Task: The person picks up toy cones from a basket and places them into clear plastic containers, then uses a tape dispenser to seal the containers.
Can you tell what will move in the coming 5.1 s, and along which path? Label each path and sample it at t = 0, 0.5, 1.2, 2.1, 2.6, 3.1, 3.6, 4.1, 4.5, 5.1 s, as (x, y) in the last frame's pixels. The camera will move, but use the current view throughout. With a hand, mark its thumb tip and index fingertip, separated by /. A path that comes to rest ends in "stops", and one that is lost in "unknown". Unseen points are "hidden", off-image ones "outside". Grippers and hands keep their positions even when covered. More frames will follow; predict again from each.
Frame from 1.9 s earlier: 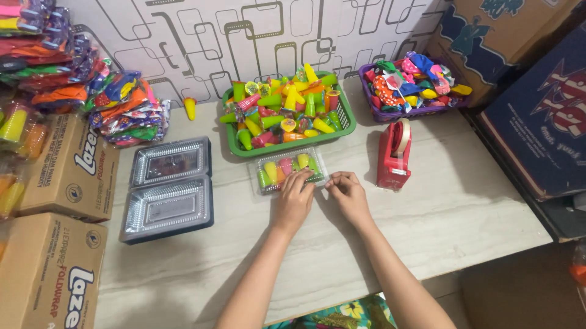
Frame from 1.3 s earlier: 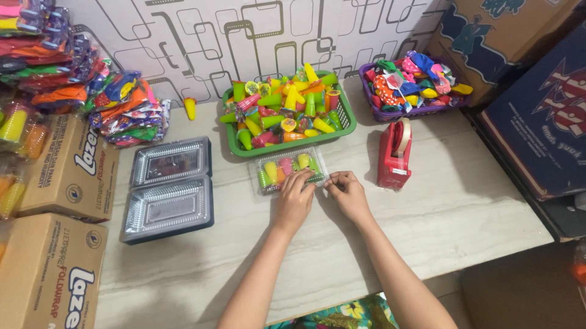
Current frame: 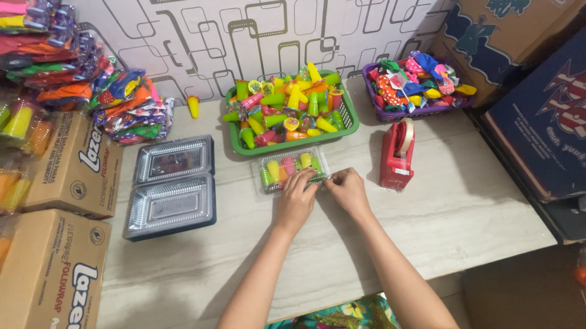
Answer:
right hand: (328, 182)/(330, 185) (326, 183)/(335, 183) (341, 187)/(337, 186) (335, 188)/(328, 188) (333, 189)/(326, 187) (333, 188)/(326, 185) (332, 185)/(325, 185) (327, 182)/(325, 184) (325, 181)/(325, 186) (330, 183)/(329, 184)

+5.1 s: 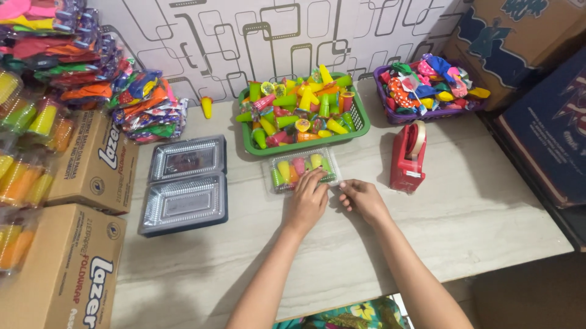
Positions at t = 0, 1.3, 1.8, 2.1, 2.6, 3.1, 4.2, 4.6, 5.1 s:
left hand: (324, 188)/(327, 188) (403, 176)/(407, 167) (403, 174)/(406, 168) (404, 174)/(406, 167) (402, 174)/(405, 168) (403, 174)/(404, 169) (403, 174)/(406, 168) (381, 178)/(386, 169) (269, 200)/(271, 190)
right hand: (340, 185)/(339, 186) (419, 169)/(418, 170) (420, 165)/(415, 169) (420, 166)/(416, 172) (422, 171)/(418, 178) (421, 181)/(419, 187) (416, 186)/(419, 189) (415, 196)/(418, 200) (346, 209)/(352, 197)

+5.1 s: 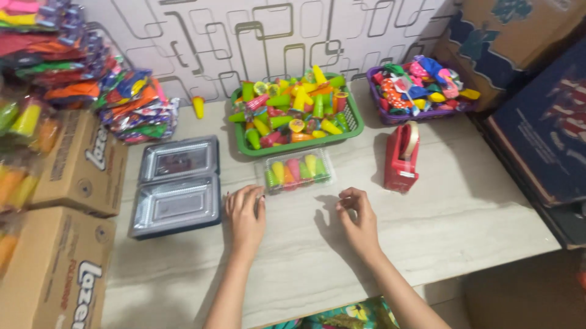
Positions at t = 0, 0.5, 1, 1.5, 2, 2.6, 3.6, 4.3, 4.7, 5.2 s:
left hand: (262, 200)/(264, 190) (265, 195)/(262, 197) (267, 197)/(265, 198) (273, 200)/(271, 201) stops
right hand: (340, 207)/(345, 195) (296, 217)/(296, 196) (296, 214)/(297, 191) (290, 207)/(291, 206) (286, 202)/(286, 208) (285, 201)/(287, 205) (286, 200)/(290, 202) (294, 198)/(297, 206) (292, 203)/(293, 206) (286, 206)/(296, 209)

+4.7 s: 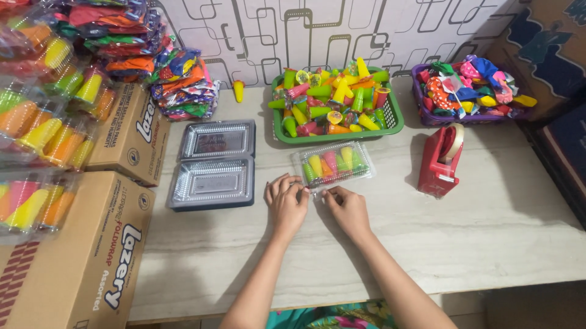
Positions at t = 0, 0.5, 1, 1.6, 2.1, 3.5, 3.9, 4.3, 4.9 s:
right hand: (325, 194)/(325, 197) (318, 197)/(327, 200) (322, 200)/(325, 200) (327, 194)/(324, 195) (326, 198)/(323, 198) (328, 197)/(317, 193) (321, 197)/(320, 200) (323, 196)/(322, 199) (351, 183)/(350, 185)

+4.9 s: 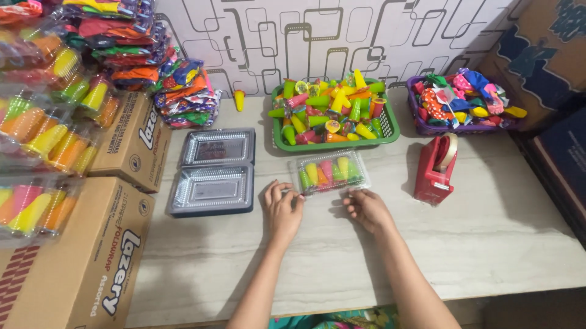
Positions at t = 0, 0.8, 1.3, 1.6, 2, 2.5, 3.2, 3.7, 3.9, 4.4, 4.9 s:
clear plastic container filled with toy cones: (330, 173) (330, 176) (330, 177) (327, 178) (323, 175) (272, 170) (19, 231) outside outside outside outside
left hand: (302, 198)/(299, 200) (305, 203)/(300, 204) (308, 192)/(295, 174) (306, 194)/(295, 174) (299, 190)/(289, 171) (237, 194)/(223, 175) outside outside outside outside outside
right hand: (349, 190)/(349, 192) (362, 195)/(361, 199) (366, 178)/(365, 177) (363, 178)/(362, 179) (362, 178)/(359, 178) (315, 170)/(315, 171) (102, 214)/(112, 208) (22, 213)/(43, 207) (27, 209)/(46, 205) (16, 196)/(37, 195) (33, 184)/(48, 179)

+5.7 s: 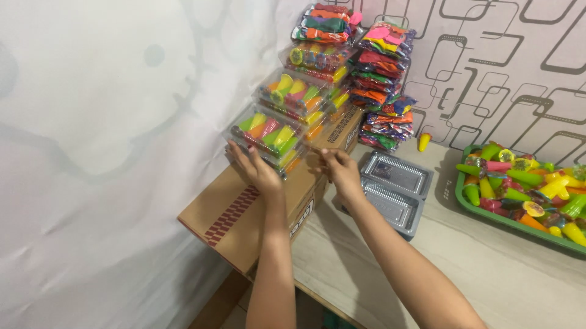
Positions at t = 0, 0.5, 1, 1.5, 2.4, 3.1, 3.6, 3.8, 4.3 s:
clear plastic container filled with toy cones: (266, 133) (282, 136) stops
left hand: (250, 147)/(230, 141) (345, 182)/(337, 173) (384, 207)/(366, 189) (384, 222)/(355, 187) (386, 223)/(355, 187) (371, 209)/(357, 192) (367, 192)/(358, 187) (368, 184)/(360, 177) (354, 176)/(358, 175)
right hand: (321, 151)/(319, 154) (411, 174)/(408, 179) (414, 225)/(415, 213) (412, 235)/(413, 228) (414, 227)/(417, 230) (421, 222)/(425, 224) (444, 214)/(433, 208) (441, 205)/(432, 201) (433, 194)/(429, 205)

